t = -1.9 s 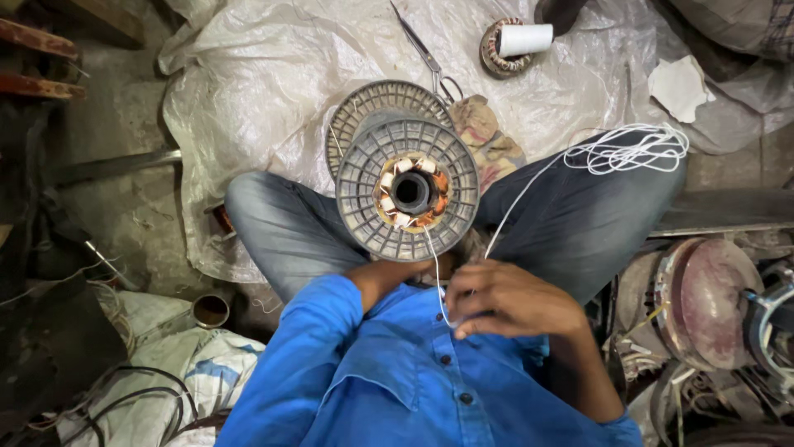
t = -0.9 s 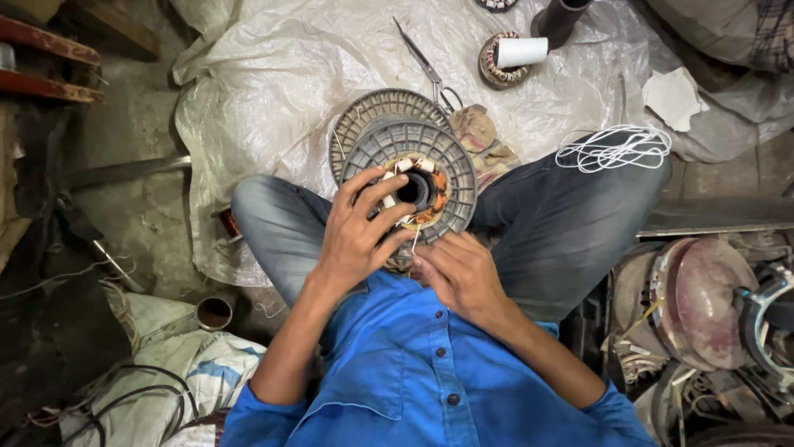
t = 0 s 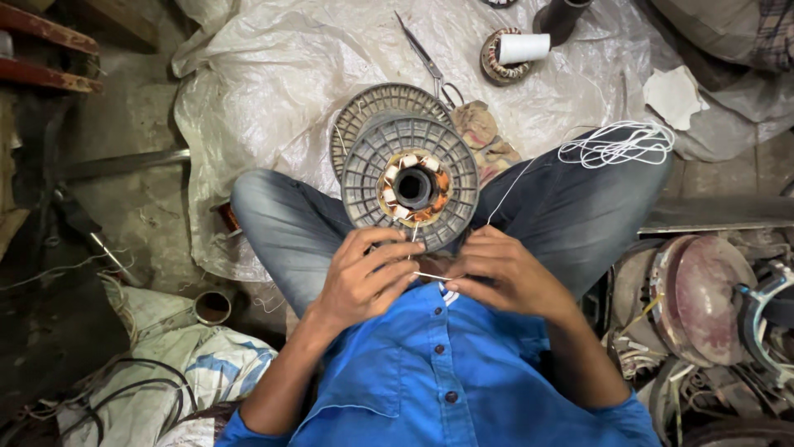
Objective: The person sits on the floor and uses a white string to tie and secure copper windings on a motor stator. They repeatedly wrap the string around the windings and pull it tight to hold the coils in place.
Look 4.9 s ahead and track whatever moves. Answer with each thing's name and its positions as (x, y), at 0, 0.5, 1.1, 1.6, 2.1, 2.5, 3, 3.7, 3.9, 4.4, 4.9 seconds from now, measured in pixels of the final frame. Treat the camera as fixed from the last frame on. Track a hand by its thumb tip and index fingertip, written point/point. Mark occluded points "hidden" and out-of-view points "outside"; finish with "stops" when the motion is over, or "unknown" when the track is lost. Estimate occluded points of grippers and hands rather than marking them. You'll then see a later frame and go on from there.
white string: (509, 192) (504, 188) (526, 215) (524, 214) (398, 220) (408, 270) (408, 215) (425, 258) (405, 239) (408, 217) (347, 197)
left hand: (413, 276)/(411, 266) (415, 280)/(410, 272) (412, 316)/(415, 273) (333, 248)/(305, 216) (152, 210)/(164, 212) (397, 273)/(396, 247) (308, 207)/(280, 180) (420, 277)/(418, 243) (343, 240)/(340, 233) (373, 264)/(363, 226) (257, 166)/(235, 153)
right hand: (450, 288)/(450, 275) (434, 315)/(440, 290) (436, 304)/(438, 289) (437, 276)/(439, 264) (469, 234)/(471, 225) (417, 279)/(424, 267) (448, 247)/(451, 236) (440, 267)/(442, 256) (458, 250)/(460, 238) (426, 261)/(429, 249) (474, 222)/(474, 212)

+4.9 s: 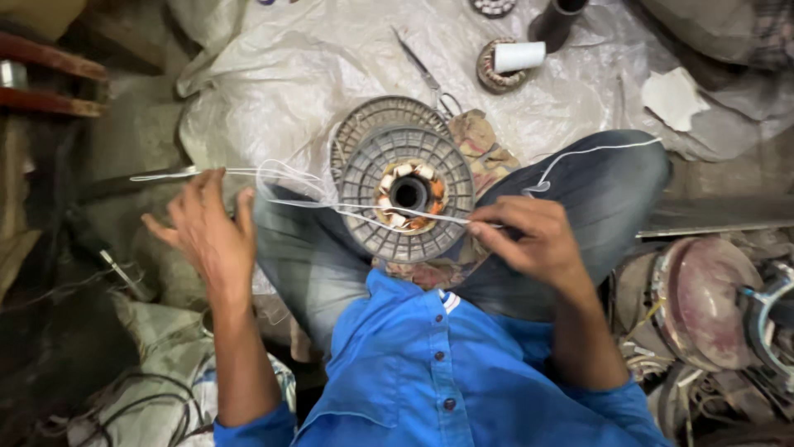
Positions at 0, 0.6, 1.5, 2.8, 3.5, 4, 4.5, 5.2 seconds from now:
white string: (341, 206) (329, 220) (374, 242) (358, 217) (352, 216) (392, 229) (387, 229) (398, 229)
left hand: (254, 177)/(233, 165) (250, 207)/(240, 197) (348, 241)/(349, 242) (417, 260)/(411, 240) (391, 242)/(387, 240) (405, 239)/(393, 201) (404, 242)/(396, 219) (416, 251)/(413, 239)
right hand: (467, 229)/(467, 219) (451, 247)/(451, 240) (480, 228)/(476, 220) (435, 250)/(437, 238) (437, 245)/(441, 235) (455, 208)/(458, 203) (442, 211)/(444, 207) (421, 222)/(419, 210)

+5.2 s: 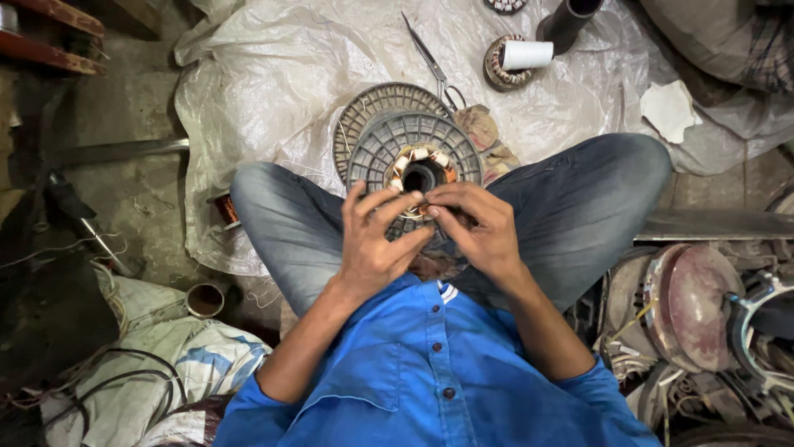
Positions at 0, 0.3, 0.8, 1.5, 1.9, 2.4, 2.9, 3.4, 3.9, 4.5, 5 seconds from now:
white string: (412, 216) (398, 233) (387, 253) (438, 223) (437, 224) (487, 198) (469, 221) (423, 223) (480, 212) (505, 204) (496, 199)
motor stator with copper windings: (419, 181) (426, 203) (399, 194) stops
left hand: (427, 240)/(427, 227) (425, 275)/(426, 267) (411, 283)/(411, 266) (379, 242)/(401, 254) (397, 247)/(411, 254) (395, 251)/(409, 255) (405, 254)/(416, 255) (405, 252)/(415, 254) (410, 252)/(417, 253) (407, 255)/(414, 254) (400, 251)/(410, 249)
right hand: (435, 211)/(435, 198) (458, 231)/(463, 212) (399, 334)/(397, 319) (576, 213)/(568, 213) (480, 234)/(494, 197) (690, 139)/(707, 137) (552, 188)/(556, 194) (449, 234)/(459, 221) (539, 191)/(557, 175) (664, 156)/(693, 152) (579, 179)/(579, 187)

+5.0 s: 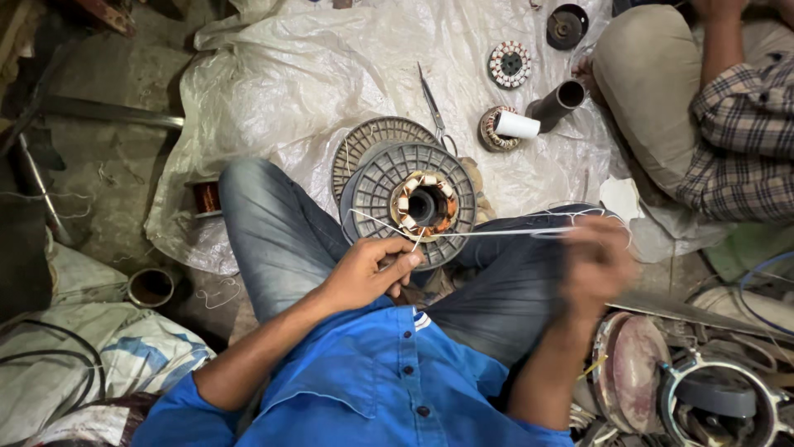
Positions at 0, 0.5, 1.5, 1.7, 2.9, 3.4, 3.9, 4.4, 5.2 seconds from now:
white string: (509, 232) (543, 230) (532, 227) (542, 233) (556, 220) stops
left hand: (416, 260)/(420, 263) (420, 262)/(424, 267) (403, 249)/(407, 248) (409, 251)/(415, 246) (404, 238)/(412, 221) (408, 238)/(404, 214) (409, 237)/(407, 214) (412, 237)/(396, 210) (415, 245)/(420, 225)
right hand: (575, 232)/(574, 238) (454, 257)/(465, 243) (597, 231)/(603, 239) (617, 226)/(624, 234) (432, 257)/(440, 241) (428, 255)/(433, 250) (419, 259)/(420, 253) (430, 220)/(437, 214) (432, 208)/(436, 203)

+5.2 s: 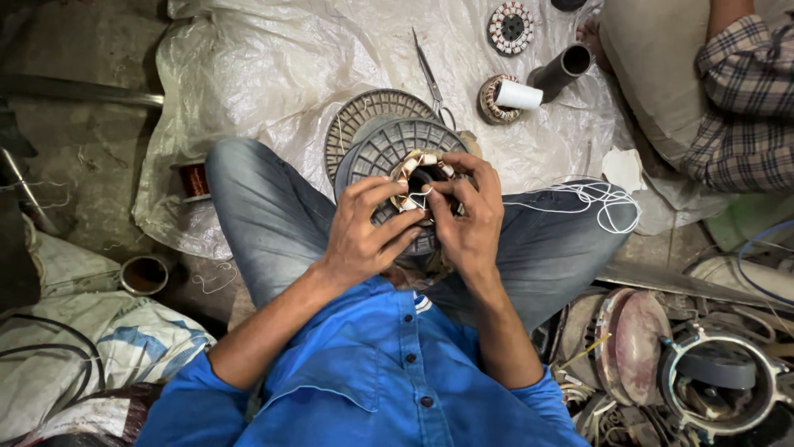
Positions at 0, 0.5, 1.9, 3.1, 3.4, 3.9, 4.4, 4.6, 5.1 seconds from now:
white string: (564, 205) (565, 206) (575, 211) (565, 214) (567, 214) (565, 215) (552, 217) (553, 218) (463, 222)
left hand: (413, 230)/(418, 210) (421, 232)/(422, 208) (420, 233)/(424, 210) (413, 231)/(422, 208) (408, 230)/(419, 208) (413, 276)/(420, 265) (412, 273)/(418, 252) (420, 296)/(428, 257) (315, 198)/(310, 180)
right hand: (431, 191)/(435, 185) (439, 197)/(444, 185) (419, 248)/(427, 241) (439, 277)/(428, 283) (427, 282)/(418, 286) (418, 306)/(431, 296) (495, 291)/(490, 286) (450, 290)/(455, 282) (499, 239)/(509, 234)

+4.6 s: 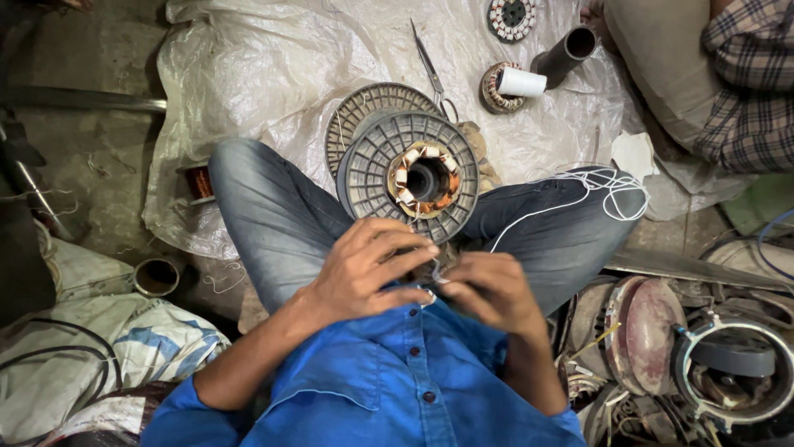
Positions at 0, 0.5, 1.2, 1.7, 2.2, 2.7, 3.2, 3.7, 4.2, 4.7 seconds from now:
white string: (552, 209) (460, 217) (420, 220) (393, 213) (412, 245) (412, 237) (369, 189) (356, 175) (390, 180) (404, 224)
left hand: (419, 293)/(425, 254) (311, 199)/(305, 181) (218, 159)/(178, 131) (280, 200)/(286, 204) (392, 244)/(393, 239) (396, 251)/(393, 220) (297, 172)/(236, 126) (234, 148)/(251, 148) (343, 213)/(334, 191) (362, 224)/(366, 214)
right hand: (450, 286)/(454, 277) (498, 233)/(507, 226) (471, 231)/(480, 225) (459, 230)/(469, 222) (428, 250)/(438, 241) (428, 252)/(437, 243) (460, 231)/(469, 223) (485, 215)/(494, 209) (440, 237)/(447, 227) (462, 237)/(464, 226)

